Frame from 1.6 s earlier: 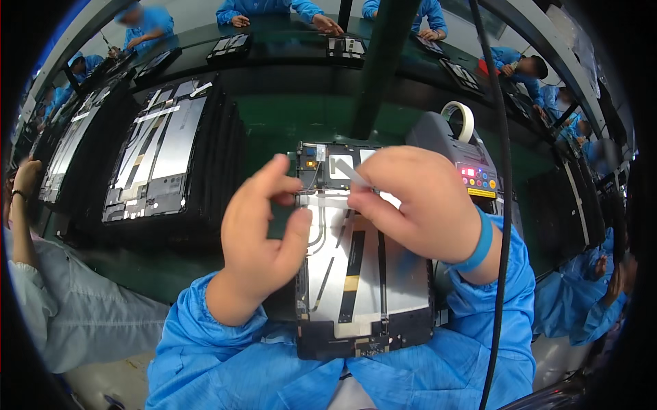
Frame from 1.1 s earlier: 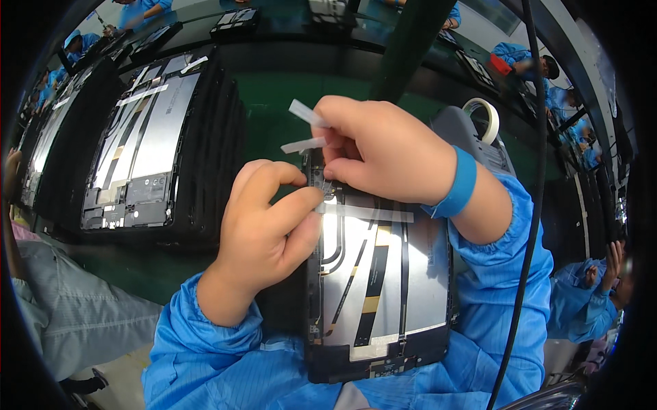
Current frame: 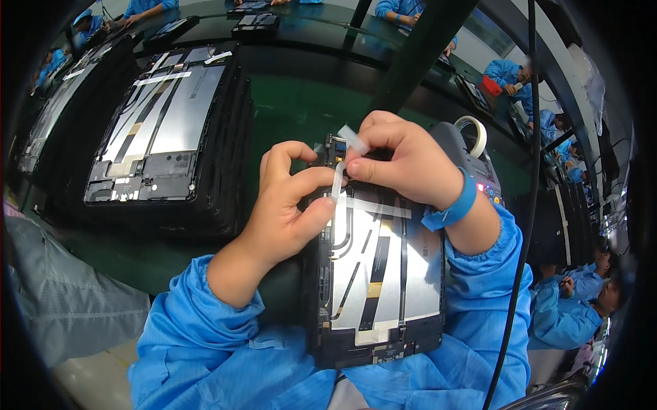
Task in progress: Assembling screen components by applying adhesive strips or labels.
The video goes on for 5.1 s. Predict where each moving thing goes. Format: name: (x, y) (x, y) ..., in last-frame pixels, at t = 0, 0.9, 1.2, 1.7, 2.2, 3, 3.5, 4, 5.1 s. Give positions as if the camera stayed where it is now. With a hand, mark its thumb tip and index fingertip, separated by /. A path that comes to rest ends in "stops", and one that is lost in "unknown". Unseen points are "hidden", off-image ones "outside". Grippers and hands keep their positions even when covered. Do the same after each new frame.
tablet screen assembly with silver back: (380, 261) (382, 260) (378, 261) (384, 260) (384, 260) (353, 256) (354, 258) (355, 257) (361, 252)
short white tape strip: (338, 180) (351, 163) (347, 157) (356, 155) stops
short white tape strip: (353, 139) (373, 100) (371, 143) hidden hidden (420, 136) (417, 191) (409, 187) (416, 186)
left hand: (329, 208)/(336, 183) (329, 206)/(337, 183) (332, 205)/(334, 183) (367, 267)/(361, 219) (429, 239)/(441, 207) (397, 212)/(411, 190) (394, 214)/(405, 186) (396, 193)/(396, 181) (386, 196)/(405, 195)
right hand: (350, 173)/(352, 160) (361, 156)/(370, 138) (383, 184)/(360, 166) (381, 254)/(379, 238) (462, 230)/(466, 224) (414, 172)/(416, 144) (429, 186)/(429, 186) (414, 183)/(418, 184) (418, 181)/(421, 188)

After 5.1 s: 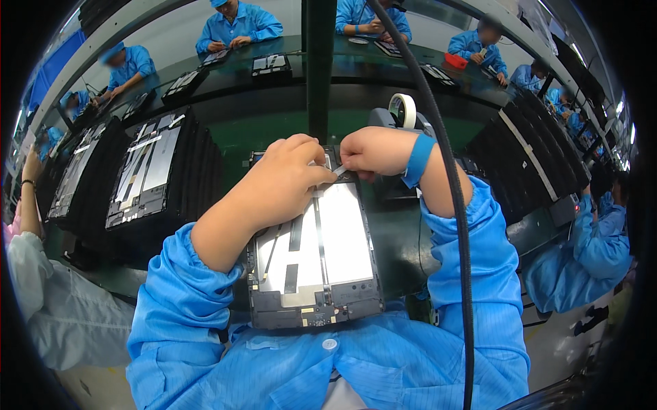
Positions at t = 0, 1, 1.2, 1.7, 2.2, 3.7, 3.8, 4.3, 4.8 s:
tablet screen assembly with silver back: (314, 241) (320, 241) (316, 242) (311, 244) (309, 243) (292, 236) (250, 216) (137, 162) (142, 155)
short white tape strip: (266, 160) (266, 160) (266, 160) (266, 160) (266, 160) (224, 168) (176, 146) hidden hidden
short white tape strip: (340, 170) (340, 169) (341, 170) (342, 169) (343, 168) (314, 164) (264, 130) hidden hidden
left hand: (310, 185)/(328, 180) (318, 163)/(328, 158) (328, 169)/(328, 167) (328, 175)/(323, 173) (325, 176)/(319, 176) (292, 352)/(225, 238) (251, 337)/(181, 216) (115, 213)/(111, 171) (175, 242)/(155, 238)
right hand: (343, 166)/(351, 172) (346, 165)/(347, 158) (345, 169)/(342, 161) (339, 171)/(344, 159) (345, 170)/(347, 161) (376, 274)/(368, 204) (342, 252)/(336, 170) (150, 158)/(186, 131) (294, 225)/(273, 180)

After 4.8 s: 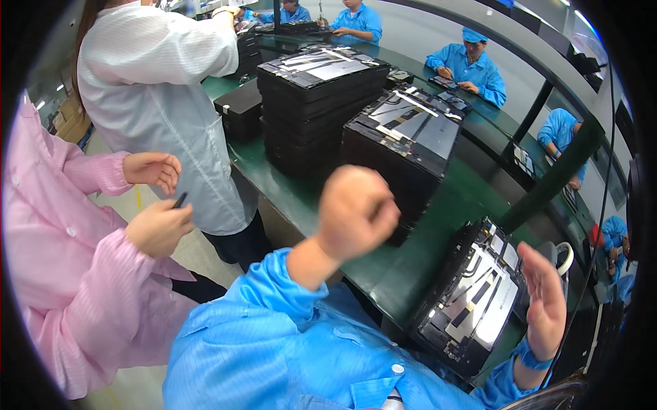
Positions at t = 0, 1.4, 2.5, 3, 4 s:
tablet screen assembly with silver back: (477, 297) (474, 294) (491, 291) (491, 291) (475, 294)
short white tape strip: hidden hidden (522, 313) (517, 235) (498, 211)
left hand: (395, 215)/(388, 198) (430, 261)/(439, 249) (472, 329)/(474, 319) (464, 238)/(474, 235) (450, 241)/(473, 240)
right hand: (527, 290)/(516, 250) (532, 318)/(528, 320) (485, 330)/(499, 317) (493, 264)/(504, 253) (486, 243)/(494, 231)

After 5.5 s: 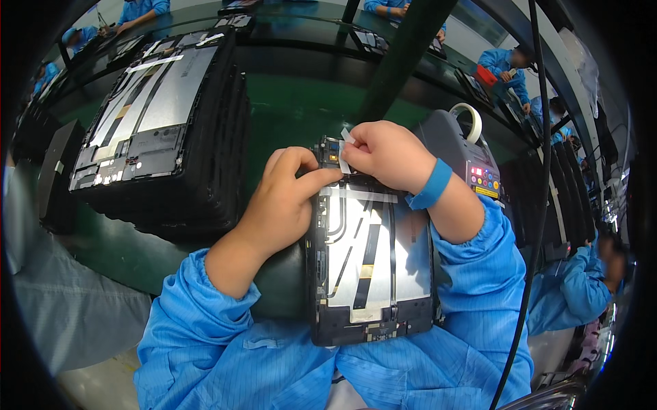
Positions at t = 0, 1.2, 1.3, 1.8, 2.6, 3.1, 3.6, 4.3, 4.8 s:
tablet screen assembly with silver back: (372, 246) (399, 246) (399, 246) (368, 245) (367, 247) (363, 246) (359, 246) (382, 240) (146, 68)
short white tape strip: (344, 159) (342, 155) (342, 155) (342, 155) hidden hidden hidden (347, 141) hidden
short white tape strip: (348, 136) hidden hidden (452, 176) (413, 162) (398, 183) (401, 184) (444, 163) hidden
left hand: (307, 191)/(335, 175) (397, 271)/(395, 268) (404, 267)/(403, 265) (413, 202)/(424, 183) (390, 196)/(399, 181) (388, 186)/(392, 175) (392, 183)/(389, 171) (344, 366)/(296, 247) (93, 167)/(89, 68)
right hand: (345, 152)/(356, 157) (412, 269)/(417, 240) (419, 267)/(427, 241) (454, 192)/(452, 187) (425, 195)/(424, 177) (405, 174)/(406, 176) (400, 176)/(408, 177) (458, 315)/(446, 220) (175, 101)/(232, 42)

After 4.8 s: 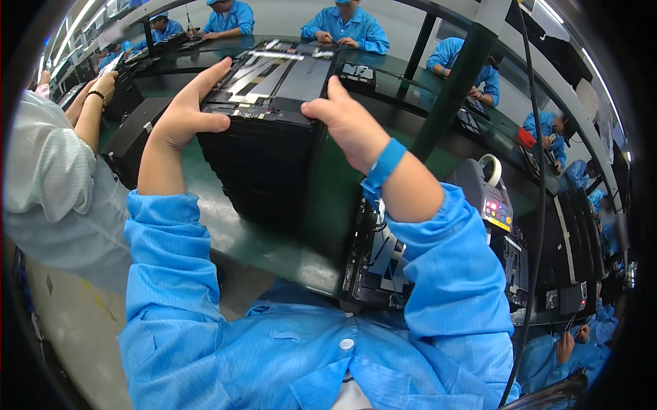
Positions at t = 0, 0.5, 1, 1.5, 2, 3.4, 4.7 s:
tablet screen assembly with silver back: (275, 80) (300, 87) stops
tablet screen assembly with silver back: (385, 251) (385, 251) (385, 251) (385, 251) (385, 251) (400, 250) (400, 247)
short white tape strip: hidden hidden hidden hidden hidden (386, 169) (387, 189)
short white tape strip: hidden hidden hidden (438, 226) (426, 218) (400, 161) (393, 175)
left hand: (227, 123)/(227, 61) (268, 208)/(276, 198) (391, 254)/(401, 249) (404, 234)/(399, 230) (395, 234)/(393, 227) (357, 205)/(378, 196) (352, 205)/(376, 197)
right hand: (300, 106)/(328, 82) (491, 228)/(483, 211) (484, 230)/(473, 237) (433, 236)/(434, 243) (413, 238)/(416, 231) (398, 187)/(398, 178) (390, 185)/(397, 189)

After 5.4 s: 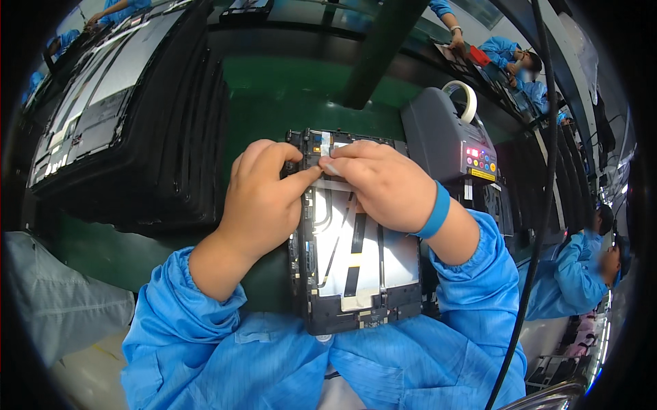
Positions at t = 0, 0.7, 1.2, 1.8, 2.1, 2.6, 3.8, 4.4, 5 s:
tablet screen assembly with silver back: (361, 234) (385, 236) (352, 237) (344, 241) (343, 240) (341, 242) (340, 242) (338, 233) (362, 226)
short white tape strip: (325, 146) (325, 146) hidden hidden hidden hidden hidden (318, 162) hidden
short white tape strip: (334, 169) (384, 173) (413, 176) (409, 157) (389, 111) (365, 151) (359, 164) (367, 166) (506, 47)
left hand: (289, 186)/(313, 162) (404, 229)/(407, 201) (388, 183)/(392, 170) (366, 187)/(376, 169) (351, 189)/(361, 170) (346, 185)/(356, 166) (357, 170)/(347, 163) (289, 257)/(285, 176) (317, 406)/(121, 185)
right hand: (352, 187)/(333, 165) (429, 222)/(430, 216) (389, 233)/(406, 184) (391, 217)/(403, 168) (380, 159)/(388, 125) (380, 158)/(382, 151) (364, 162)/(369, 162) (375, 217)/(390, 190) (495, 282)/(442, 157)

